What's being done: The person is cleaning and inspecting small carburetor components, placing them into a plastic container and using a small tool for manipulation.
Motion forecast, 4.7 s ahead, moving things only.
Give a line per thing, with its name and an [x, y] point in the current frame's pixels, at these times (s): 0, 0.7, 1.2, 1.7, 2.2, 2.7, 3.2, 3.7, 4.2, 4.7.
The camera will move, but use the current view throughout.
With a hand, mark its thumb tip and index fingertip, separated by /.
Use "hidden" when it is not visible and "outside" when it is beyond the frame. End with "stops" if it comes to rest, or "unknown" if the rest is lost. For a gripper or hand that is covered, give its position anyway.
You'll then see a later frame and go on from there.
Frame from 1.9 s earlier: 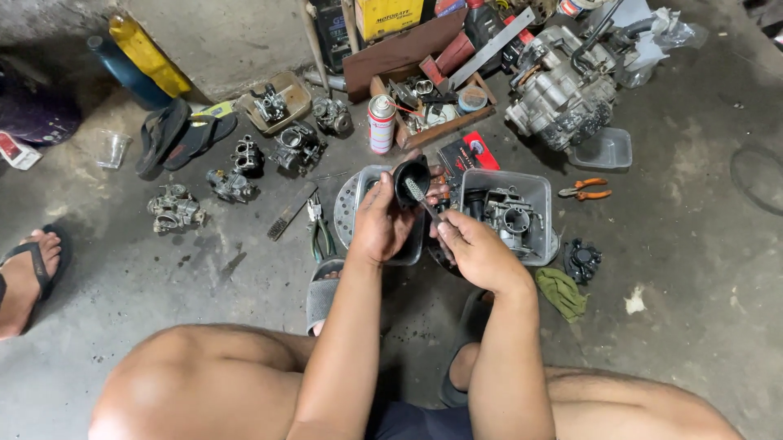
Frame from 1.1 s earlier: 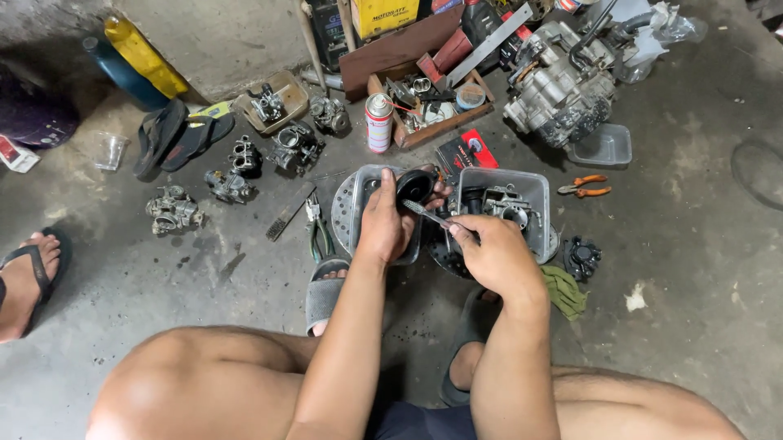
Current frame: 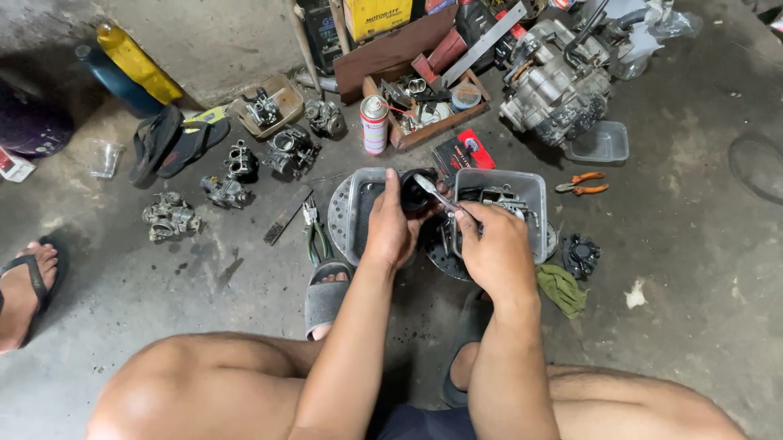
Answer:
toothbrush: [445, 202] [442, 204] [443, 208] [436, 227] [445, 210] [445, 205] [443, 201] [446, 197] [442, 199] [437, 202]
round black carburetor cap: [417, 192] [407, 184] [413, 181] [413, 177] [411, 181] [409, 186] [401, 186] stops
left hand: [388, 166]/[417, 175] [383, 167]/[408, 162] [392, 170]/[421, 154] [390, 173]/[413, 159] [393, 167]/[421, 166] [393, 168]/[416, 170] [410, 164]/[413, 165] [396, 180]/[411, 178] [403, 189]/[388, 170] [371, 175]/[390, 153]
right hand: [461, 214]/[457, 206] [456, 219]/[444, 223] [457, 224]/[444, 237] [448, 236]/[438, 256] [456, 220]/[454, 213] [458, 213]/[453, 209] [460, 219]/[450, 221] [462, 213]/[448, 222] [460, 215]/[448, 218] [451, 217]/[441, 217]

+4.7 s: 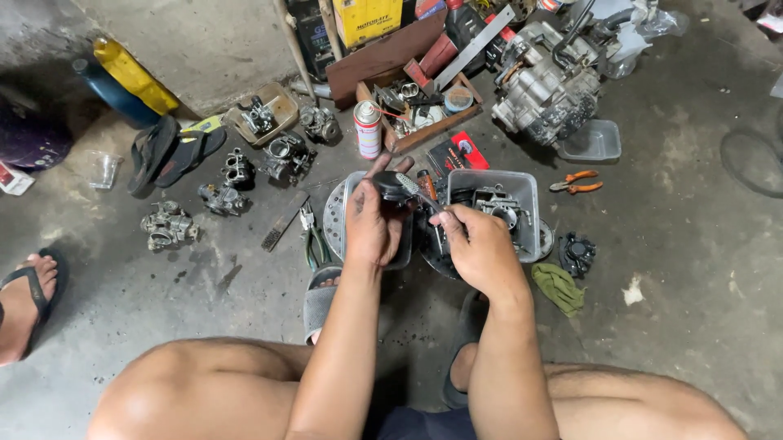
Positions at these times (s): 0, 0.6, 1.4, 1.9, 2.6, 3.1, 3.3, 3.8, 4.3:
round black carburetor cap: [393, 189] [397, 195] [405, 203] [405, 207] [406, 209] [407, 208] [396, 198] [396, 197] [404, 194]
left hand: [364, 178]/[383, 155] [374, 163]/[407, 162] [384, 157]/[426, 177] [376, 175]/[413, 196] [379, 176]/[412, 196] [377, 173]/[412, 191] [377, 172]/[393, 169] [385, 178]/[391, 176] [395, 180]/[396, 168]
right hand: [445, 217]/[435, 217] [442, 213]/[436, 216] [449, 218]/[445, 214] [456, 224]/[451, 220] [462, 221]/[457, 217] [455, 216]/[449, 213] [458, 220]/[452, 218] [454, 218]/[448, 216] [450, 216]/[444, 213]

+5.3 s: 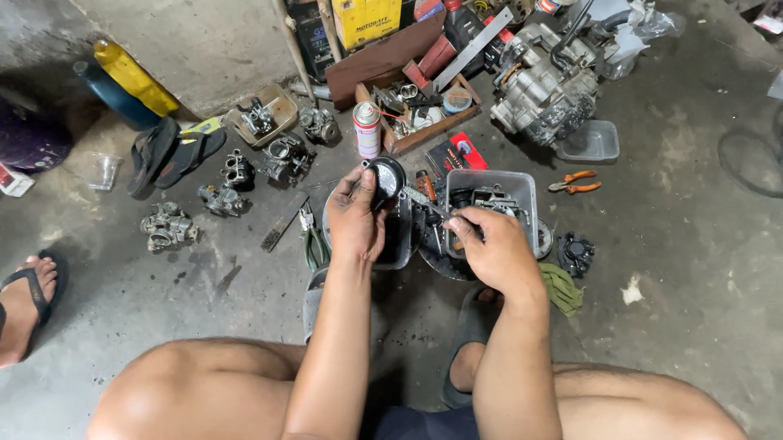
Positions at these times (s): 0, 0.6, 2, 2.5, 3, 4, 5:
toothbrush: [438, 210] [430, 204] [421, 226] [438, 209] [419, 223] [452, 196] [502, 177]
round black carburetor cap: [385, 178] [395, 183] [393, 187] [407, 191] [392, 188] [410, 188] [465, 208]
left hand: [367, 170]/[366, 166] [379, 172]/[377, 166] [367, 177]/[396, 152] [391, 177]/[410, 163] [369, 172]/[397, 154] [394, 173]/[407, 169] [397, 195]/[386, 192]
right hand: [452, 224]/[447, 221] [443, 217]/[439, 214] [437, 238]/[428, 235] [450, 216]/[451, 207] [435, 231]/[425, 241] [465, 211]/[461, 207] [514, 196]/[502, 198]

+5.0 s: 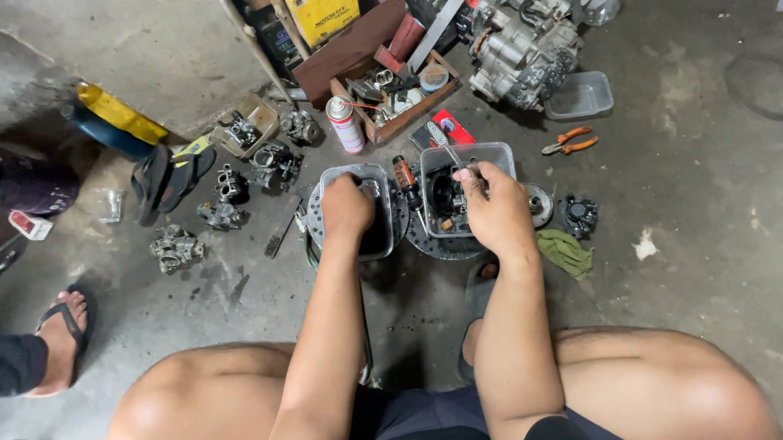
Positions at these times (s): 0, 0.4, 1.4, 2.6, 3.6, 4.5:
toothbrush: [453, 155] [428, 165] [377, 197] [396, 208] [380, 205] [378, 206]
thin metal coil spring: hidden hidden [330, 202] [341, 189] stops
left hand: [366, 189]/[357, 187] [368, 208]/[361, 203] [338, 200]/[338, 187] [333, 180]/[329, 173] [329, 177]/[336, 156] [328, 175]/[340, 156]
right hand: [467, 173]/[458, 177] [439, 180]/[433, 183] [391, 208]/[389, 211] [409, 220]/[410, 224] [397, 217]/[392, 229] [392, 218]/[387, 228]

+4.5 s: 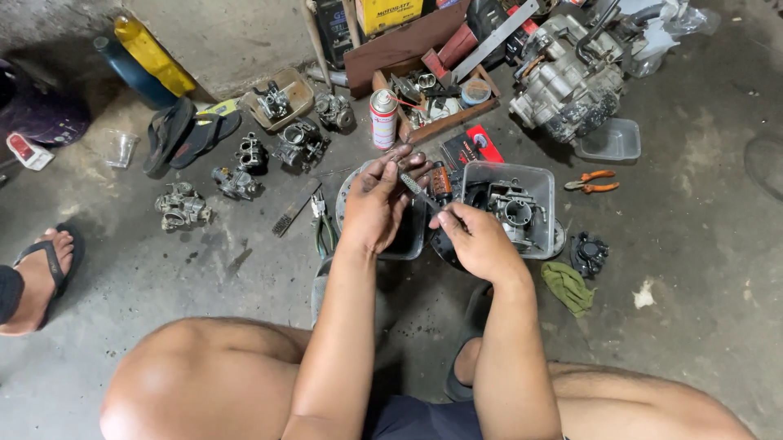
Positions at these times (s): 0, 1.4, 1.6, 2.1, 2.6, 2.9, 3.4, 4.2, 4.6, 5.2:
toothbrush: [432, 203] [431, 213] [435, 198] [441, 185] [461, 180] [446, 186] [517, 165] [486, 174] [468, 177] [463, 177]
thin metal coil spring: [401, 178] [392, 181] [404, 184] [418, 182] [410, 162] [398, 172] hidden hidden hidden hidden
left hand: [391, 162]/[404, 146] [369, 155]/[394, 136] [382, 158]/[409, 139] [407, 168]/[425, 151] [414, 176]/[413, 156] [410, 175]/[403, 155] [490, 187]/[484, 177] [376, 183]/[377, 183] [386, 187]/[384, 181] [386, 199]/[386, 198]
right hand: [445, 218]/[435, 226] [446, 227]/[439, 239] [451, 216]/[439, 227] [454, 207]/[442, 220] [474, 202]/[457, 209] [464, 206]/[451, 213] [519, 190]/[511, 190] [489, 196]/[480, 195] [475, 200]/[469, 199] [471, 202]/[464, 200]

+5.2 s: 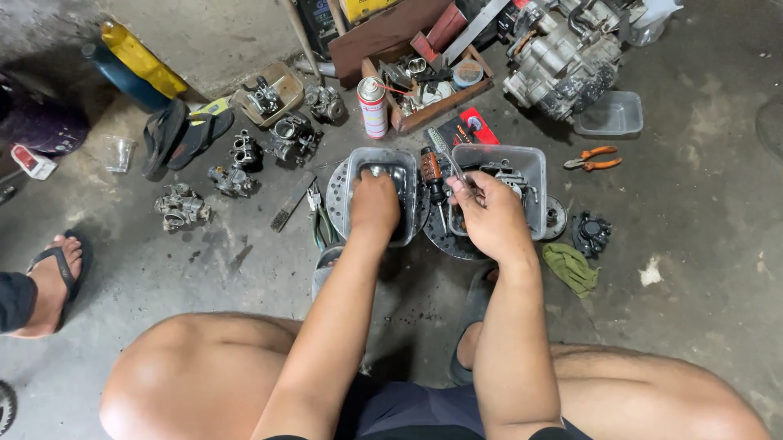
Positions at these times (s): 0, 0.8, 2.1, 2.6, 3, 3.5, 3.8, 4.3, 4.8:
left hand: [380, 188]/[381, 187] [385, 195]/[393, 180] [392, 206]/[398, 200] [393, 206]/[405, 198] [394, 211]/[405, 202] [396, 206]/[401, 207] [398, 204]/[401, 207] stops

